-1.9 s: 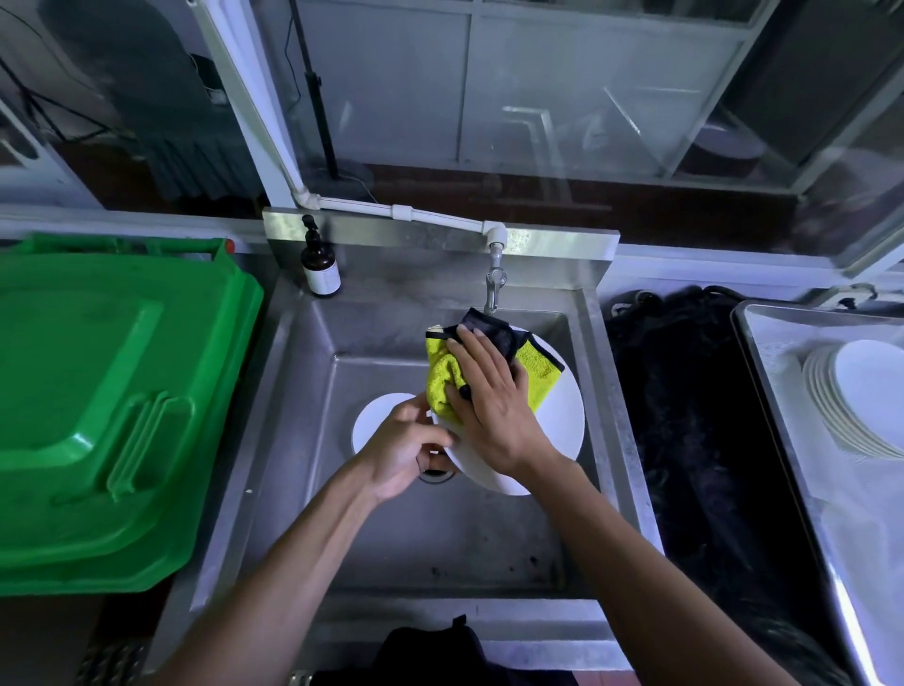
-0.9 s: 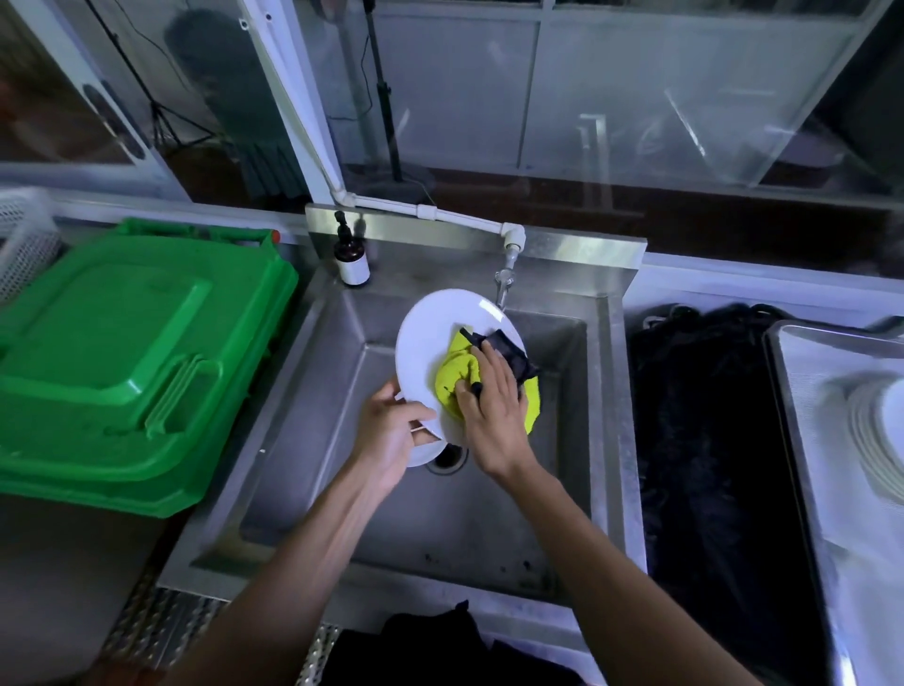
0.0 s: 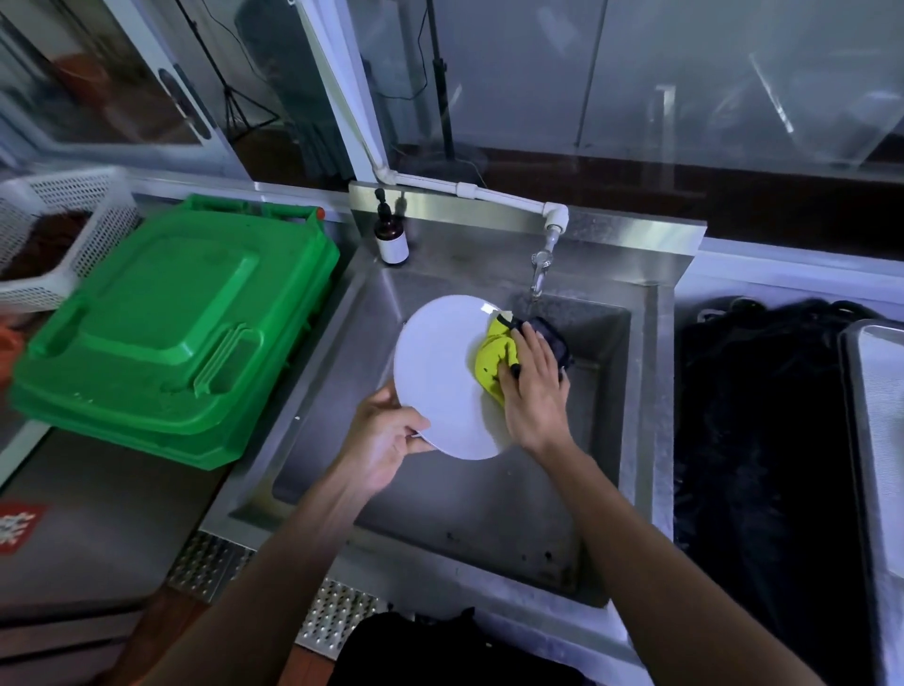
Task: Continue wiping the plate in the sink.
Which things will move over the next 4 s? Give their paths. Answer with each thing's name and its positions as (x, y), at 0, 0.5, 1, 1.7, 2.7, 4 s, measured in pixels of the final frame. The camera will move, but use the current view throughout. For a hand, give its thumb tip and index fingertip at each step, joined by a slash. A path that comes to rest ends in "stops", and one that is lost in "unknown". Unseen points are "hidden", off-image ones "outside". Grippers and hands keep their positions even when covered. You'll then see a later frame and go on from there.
white round plate: (460, 378) (476, 396) (468, 390) (452, 362) (456, 341) (445, 384)
yellow and black cloth: (516, 356) (478, 339) (436, 348) (495, 358) (499, 379) (503, 367)
left hand: (426, 427)/(433, 391) (425, 423)/(437, 392) (420, 426)/(432, 397) (423, 415)/(427, 379) (421, 402)/(426, 370) (384, 384)/(427, 369)
right hand: (505, 362)/(516, 328) (451, 356)/(450, 312) (411, 368)/(404, 323) (478, 360)/(490, 326) (496, 370)/(517, 348) (501, 375)/(508, 333)

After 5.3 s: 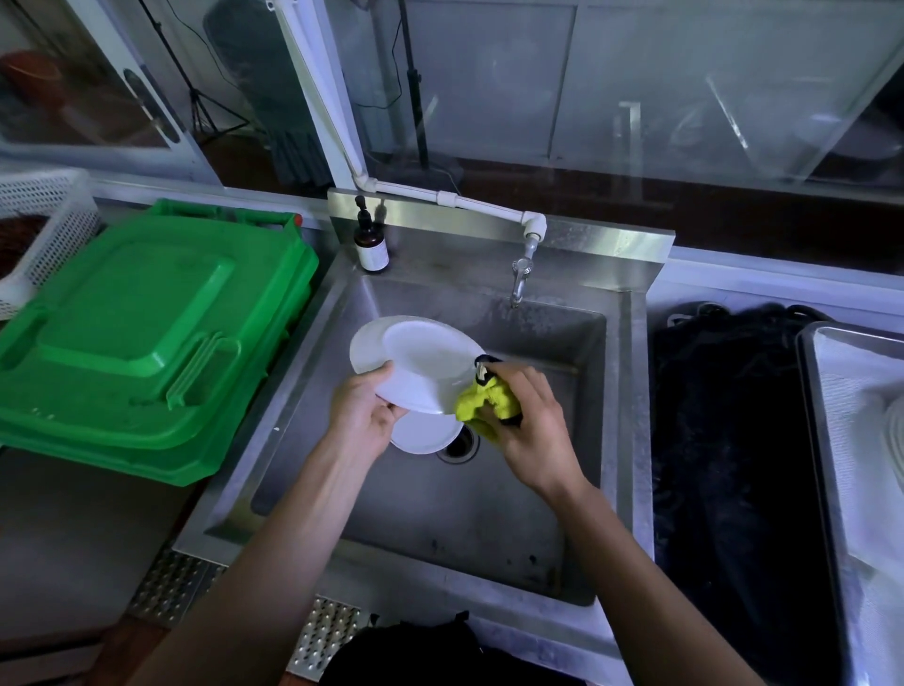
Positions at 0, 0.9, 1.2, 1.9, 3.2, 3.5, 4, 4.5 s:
white round plate: (421, 365) (433, 353) (437, 360) (467, 398) (450, 367) (441, 344) (430, 353) (423, 375)
yellow and black cloth: (486, 397) (474, 383) (497, 377) (490, 341) (482, 365) (479, 375) (490, 355) (482, 354)
left hand: (399, 366)/(400, 358) (417, 370)/(423, 359) (420, 379)/(420, 356) (441, 416)/(447, 387) (440, 382)/(445, 364) (424, 366)/(435, 350) (393, 365)/(410, 350) (387, 375)/(406, 366)
right hand: (482, 415)/(484, 366) (450, 398)/(463, 367) (487, 373)/(501, 347) (474, 332)/(483, 316) (465, 365)/(476, 341) (471, 368)/(496, 348) (483, 337)/(507, 324) (479, 346)/(499, 320)

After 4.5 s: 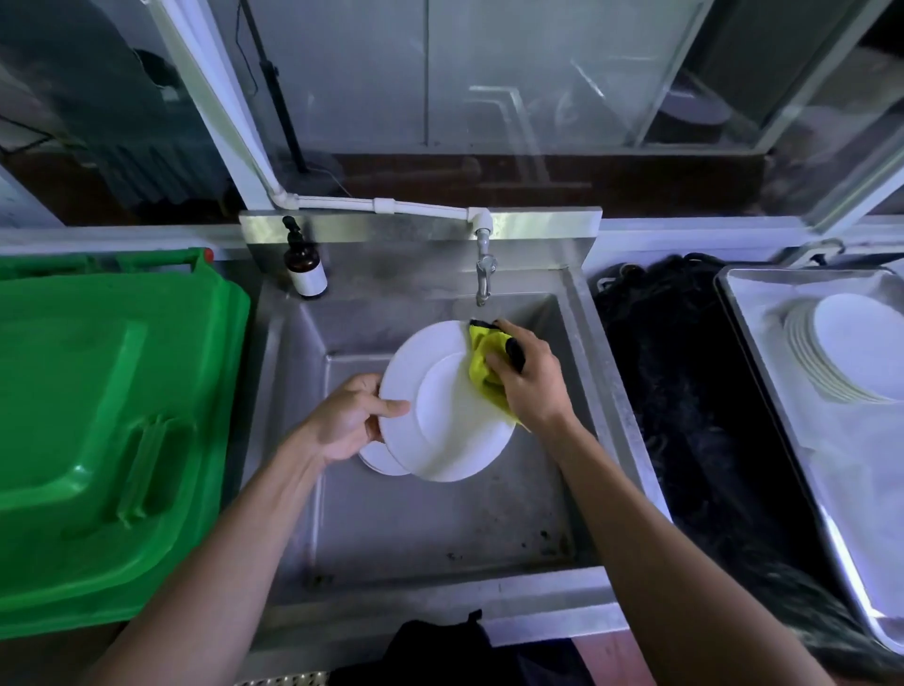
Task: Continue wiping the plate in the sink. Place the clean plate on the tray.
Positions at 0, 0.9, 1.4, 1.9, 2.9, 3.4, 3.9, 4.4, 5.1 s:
white round plate: (448, 400) (560, 355) (830, 391) outside outside outside outside hidden hidden
yellow and black cloth: (494, 362) (639, 400) outside outside outside outside (677, 398) (442, 415) (414, 412)
left hand: (409, 410)/(423, 395) (533, 382)/(580, 364) (788, 406)/(845, 413) outside (882, 525)/(878, 519) (820, 484)/(813, 467) (603, 435)/(604, 417) (389, 459)/(390, 441) (367, 450)/(358, 443)
right hand: (492, 356)/(500, 324) (654, 422)/(654, 369) outside outside outside outside (684, 415)/(685, 371) (457, 431)/(443, 390) (426, 420)/(409, 394)

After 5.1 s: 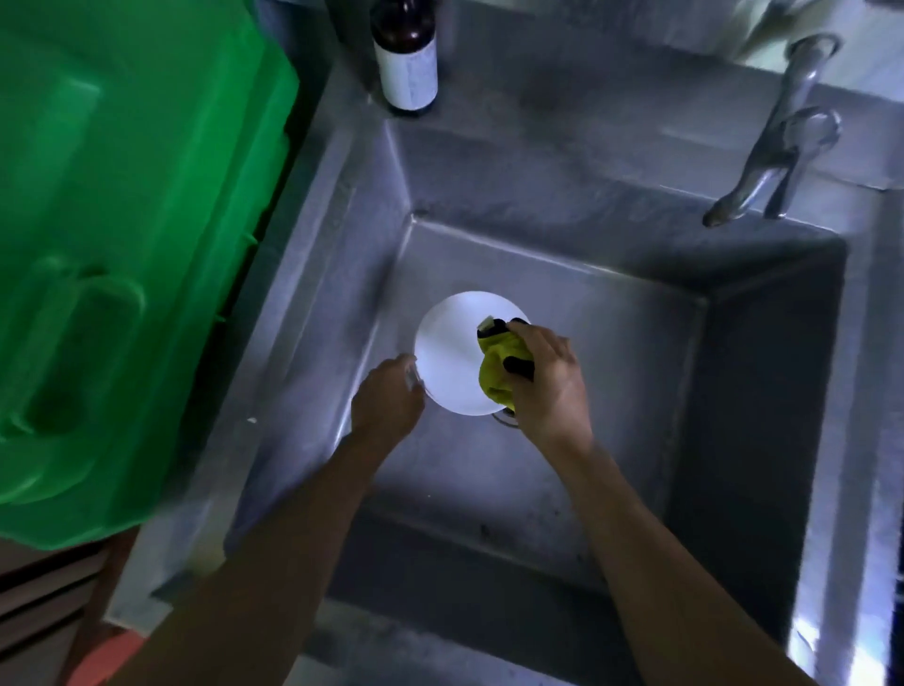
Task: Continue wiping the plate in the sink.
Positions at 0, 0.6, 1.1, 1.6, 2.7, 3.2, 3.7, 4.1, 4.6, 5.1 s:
white round plate: (473, 352) (477, 353) (472, 359) (457, 377) (521, 410) (548, 425) (561, 459) (519, 406) (482, 370) (436, 339)
yellow and black cloth: (504, 362) (507, 364) (507, 375) (509, 405) (599, 406) (620, 437) (488, 304) (607, 251) (550, 383) (501, 407)
left hand: (423, 378)/(414, 360) (438, 366)/(418, 366) (435, 383)/(425, 381) (431, 410)/(430, 371) (436, 491)/(476, 394) (426, 541)/(497, 410) (391, 541)/(458, 444) (378, 537)/(438, 409) (393, 497)/(428, 369) (348, 509)/(373, 356)
right hand: (519, 380)/(507, 332) (519, 381)/(509, 337) (520, 391)/(510, 347) (519, 426)/(514, 375) (525, 429)/(551, 346) (490, 483)/(534, 340) (359, 366)/(392, 207) (517, 265)/(559, 135) (488, 388)/(532, 298) (471, 436)/(521, 341)

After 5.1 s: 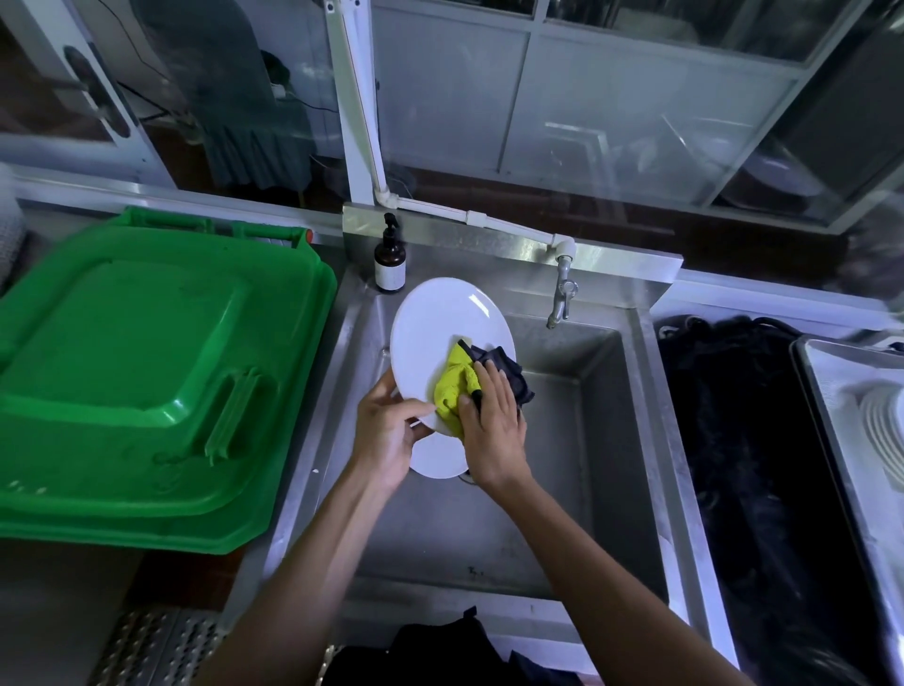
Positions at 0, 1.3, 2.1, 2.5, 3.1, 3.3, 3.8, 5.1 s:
white round plate: (452, 358) (484, 407) (480, 370) (473, 365) (477, 381) (467, 402) (479, 415) (527, 359)
yellow and black cloth: (477, 385) (470, 347) (488, 395) (507, 406) (525, 405) (525, 409) (540, 405) (618, 402)
left hand: (435, 411)/(431, 365) (437, 435)/(449, 398) (455, 431)/(459, 381) (442, 427)/(448, 387) (422, 414)/(433, 392) (415, 412)/(436, 392) (435, 404)/(475, 398) (514, 363)/(510, 355)
right hand: (469, 394)/(479, 361) (445, 362)/(441, 320) (471, 400)/(486, 364) (499, 399)/(525, 383) (524, 390)/(543, 363) (520, 399)/(542, 366) (538, 413)/(547, 382) (623, 429)/(622, 368)

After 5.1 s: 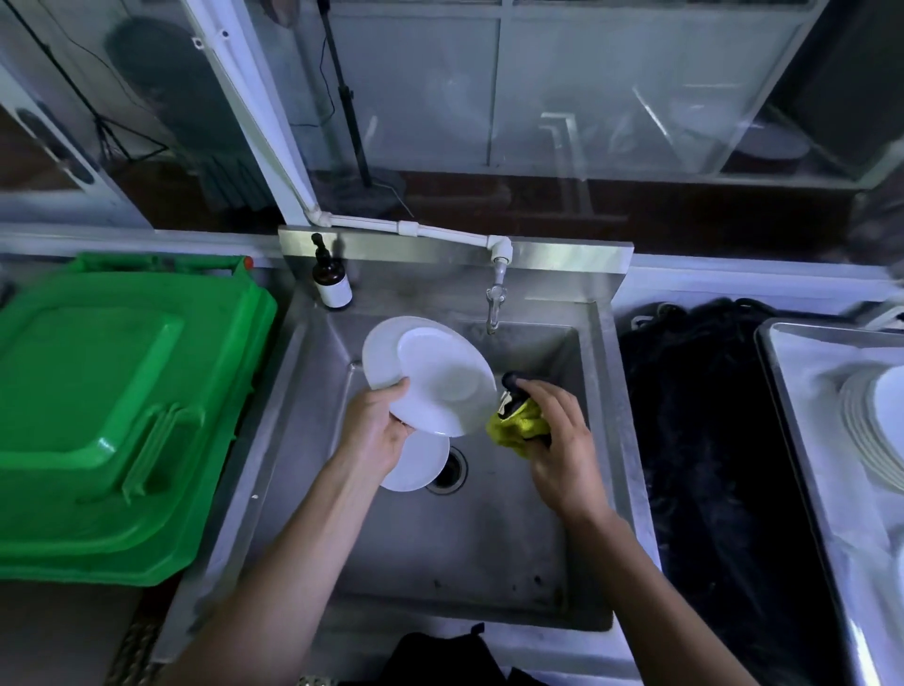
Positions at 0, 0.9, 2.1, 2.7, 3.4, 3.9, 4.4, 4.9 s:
white round plate: (429, 376) (461, 375) (493, 436) (498, 444) (447, 404) (412, 392) (402, 406) (398, 431)
yellow and black cloth: (517, 417) (498, 398) (497, 370) (481, 381) (472, 395) (462, 405) (453, 382) (437, 385)
left hand: (411, 382)/(416, 372) (442, 393)/(455, 385) (474, 459)/(470, 429) (480, 464)/(477, 438) (441, 429)/(446, 409) (396, 412)/(414, 396) (367, 425)/(382, 403) (360, 439)/(377, 427)
right hand: (527, 444)/(516, 382) (470, 419)/(481, 383) (487, 375)/(482, 346) (456, 388)/(450, 362) (456, 404)/(464, 373) (447, 411)/(469, 382) (447, 384)/(467, 350) (441, 385)/(441, 352)

